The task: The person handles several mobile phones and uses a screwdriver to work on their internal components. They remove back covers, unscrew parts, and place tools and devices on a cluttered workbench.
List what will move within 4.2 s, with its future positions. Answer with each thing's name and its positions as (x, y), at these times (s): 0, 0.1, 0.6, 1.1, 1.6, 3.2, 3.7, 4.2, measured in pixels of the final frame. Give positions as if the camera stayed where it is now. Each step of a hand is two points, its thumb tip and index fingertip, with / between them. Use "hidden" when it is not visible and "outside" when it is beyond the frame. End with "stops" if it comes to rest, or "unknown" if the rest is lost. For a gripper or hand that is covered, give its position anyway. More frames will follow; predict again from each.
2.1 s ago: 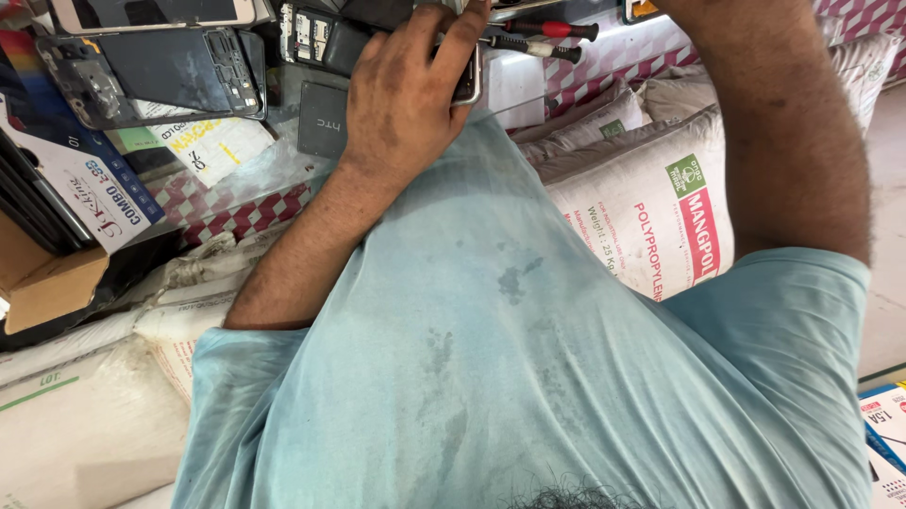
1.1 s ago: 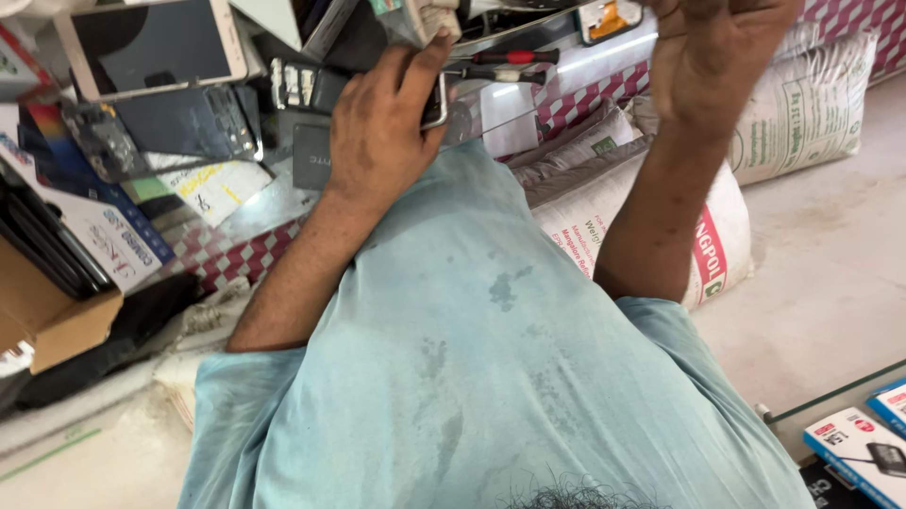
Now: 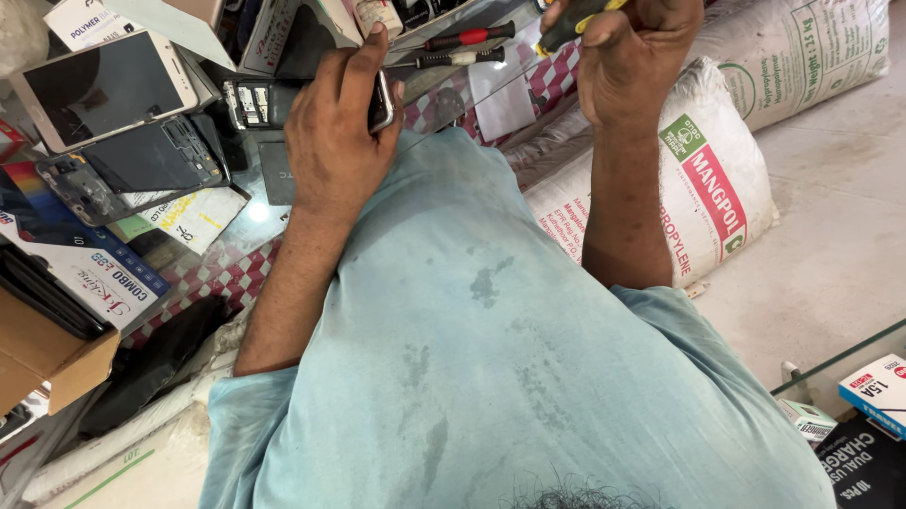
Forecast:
red phone with silver rim: (378, 102) (378, 102) (382, 103) (383, 96) (384, 101) (421, 119) (410, 133) (413, 134)
black and yellow screwdriver: (569, 24) (561, 17) (521, 44) (492, 63) (471, 77) (467, 68) stops
left hand: (398, 89)/(378, 32) (399, 88)/(378, 34) (399, 93)/(384, 32) (395, 88)/(379, 54) (398, 89)/(387, 62) (426, 117)/(412, 55) (433, 121)/(410, 66) (439, 124)/(413, 70)
right hand: (593, 16)/(602, 1) (608, 11)/(602, 9) outside (597, 35)/(620, 47) (483, 95)/(511, 65) (490, 5)/outside outside outside

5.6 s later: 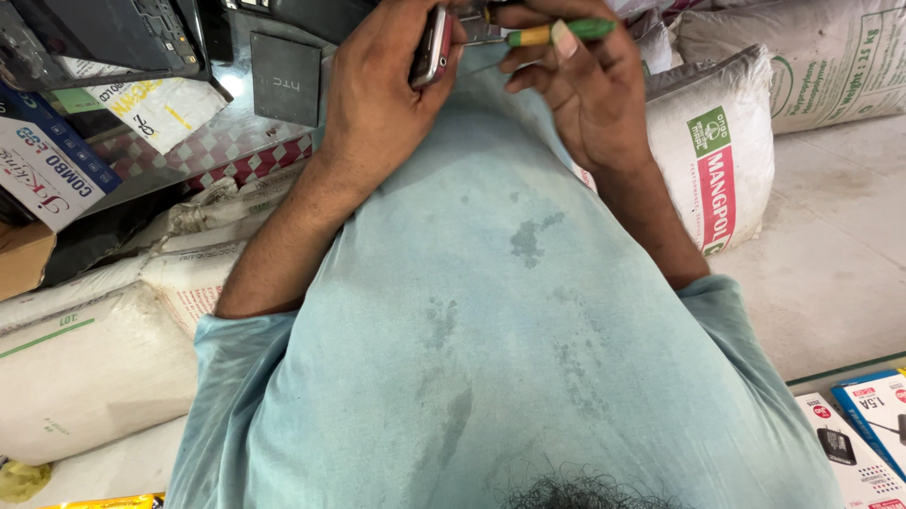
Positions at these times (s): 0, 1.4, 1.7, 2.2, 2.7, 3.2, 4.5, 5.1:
red phone with silver rim: (430, 48) (412, 43) (411, 67) (439, 63) (440, 67) (444, 63) (443, 61) (436, 59)
green and orange screwdriver: (555, 33) (530, 14) stops
left hand: (461, 46)/outside (429, 43)/outside (447, 50)/outside (437, 44)/outside (441, 45)/(455, 7) (445, 49)/(454, 2) stops
right hand: (565, 45)/(545, 25) (529, 60)/(584, 9) outside outside outside outside outside outside

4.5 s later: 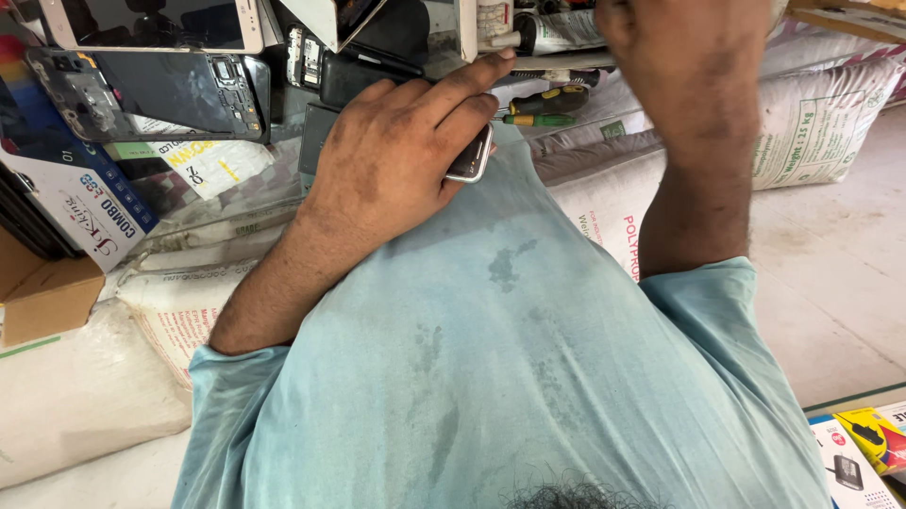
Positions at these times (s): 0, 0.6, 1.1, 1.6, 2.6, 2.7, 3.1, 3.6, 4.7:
red phone with silver rim: (469, 151) (463, 150) (463, 151) (461, 149) (466, 153) (464, 154) (463, 149) (482, 170) (482, 146)
blue screwdriver: hidden hidden hidden (695, 72) hidden hidden hidden (585, 57) (585, 57)
left hand: (471, 145)/(481, 107) (472, 142)/(477, 110) (465, 145)/(475, 111) (472, 144)/(473, 113) (482, 144)/(476, 107) (481, 144)/(472, 107) (480, 141)/(470, 104) (502, 145)/(505, 109) (481, 131)/(483, 103)
right hand: outside (661, 8)/(670, 24) (609, 30)/(590, 14) (668, 95)/(713, 42) unknown

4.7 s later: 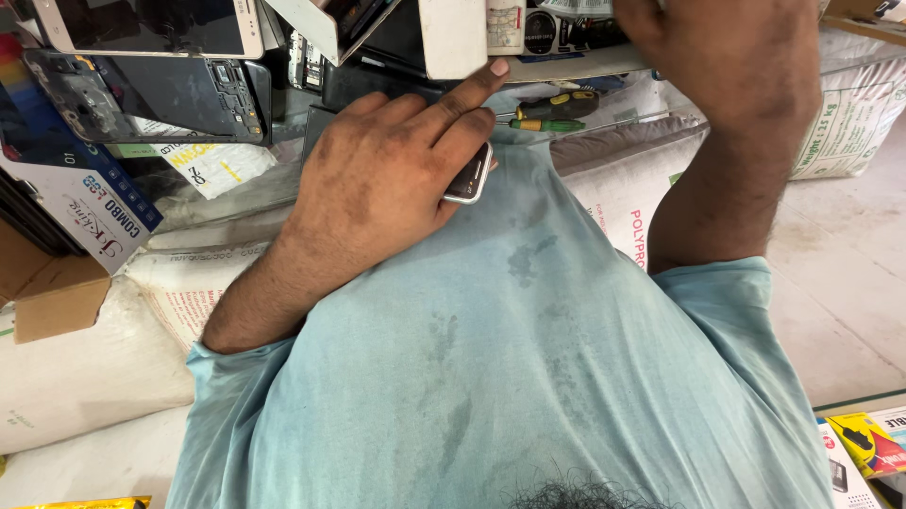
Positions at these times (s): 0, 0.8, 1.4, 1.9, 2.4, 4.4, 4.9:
red phone with silver rim: (467, 173) (461, 169) (456, 162) (460, 159) (487, 133) (370, 127) (377, 134)
glue tube with white nozzle: hidden hidden hidden (782, 114) (717, 89) hidden hidden
green, red and white 0002 packet: hidden hidden hidden (835, 109) (744, 117) (574, 73) (574, 73)
left hand: (466, 156)/(469, 129) (468, 161)/(463, 130) (473, 154)/(463, 118) (478, 156)/(466, 110) (470, 102)/(495, 64) (385, 112)/(360, 83) (395, 115)/(380, 76)

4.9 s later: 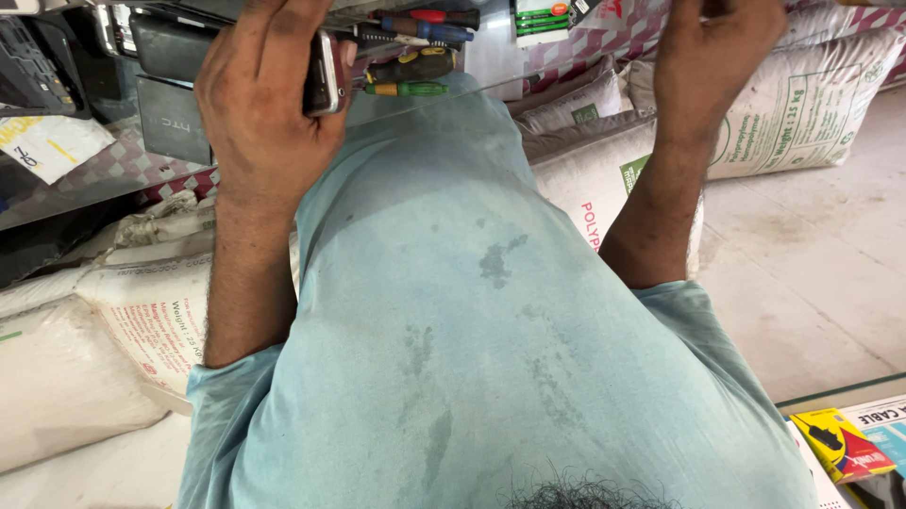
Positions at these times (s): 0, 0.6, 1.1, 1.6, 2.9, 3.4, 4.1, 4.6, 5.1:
red phone with silver rim: (324, 73) (270, 146) (232, 119) (212, 144) outside (96, 143) (45, 142) (12, 114) (68, 127)
black phone back cover: (173, 47) (173, 47) (173, 47) hidden (99, 135) (102, 124) (107, 111) (74, 84) hidden
black open-back phone with white label: (116, 28) hidden hidden hidden hidden hidden (242, 34) (165, 43) (173, 128)
left hand: (344, 53)/(321, 1) (315, 97)/(261, 40) (117, 172)/(178, 67) (223, 152)/(167, 85) (56, 161)/outside (181, 182)/(21, 83) (48, 138)/(11, 81) (82, 140)/outside (159, 155)/outside
right hand: outside/(691, 11) outside (309, 156)/(305, 112) (262, 199)/(255, 165) (167, 189)/(97, 172) (100, 182)/(94, 110) (277, 88)/(230, 22) (155, 94)/(125, 48) (37, 67)/(47, 51)

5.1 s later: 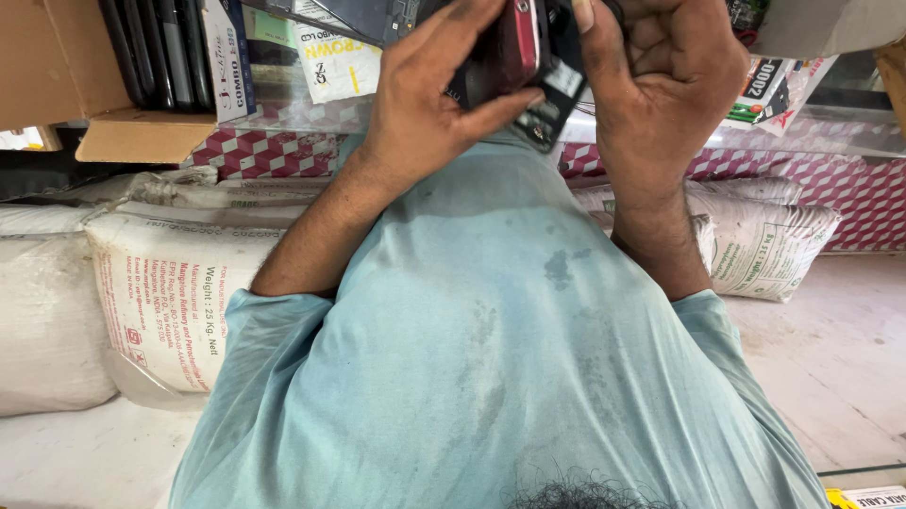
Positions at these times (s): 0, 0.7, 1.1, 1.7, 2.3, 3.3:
red phone with silver rim: (507, 49) (465, 38) (455, 41) (463, 33) (439, 27) (446, 61)
black open-back phone with white label: (558, 82) (499, 50) (495, 37) (512, 19) outside (517, 66)
left hand: (538, 98)/outside (496, 45)/(478, 18) (490, 45)/(463, 14) (513, 71)/(460, 8) (463, 75)/outside (479, 89)/(447, 36)
right hand: outside (488, 84)/(511, 1) (474, 76)/(499, 3) (481, 81)/outside (468, 68)/outside (507, 73)/(559, 27)

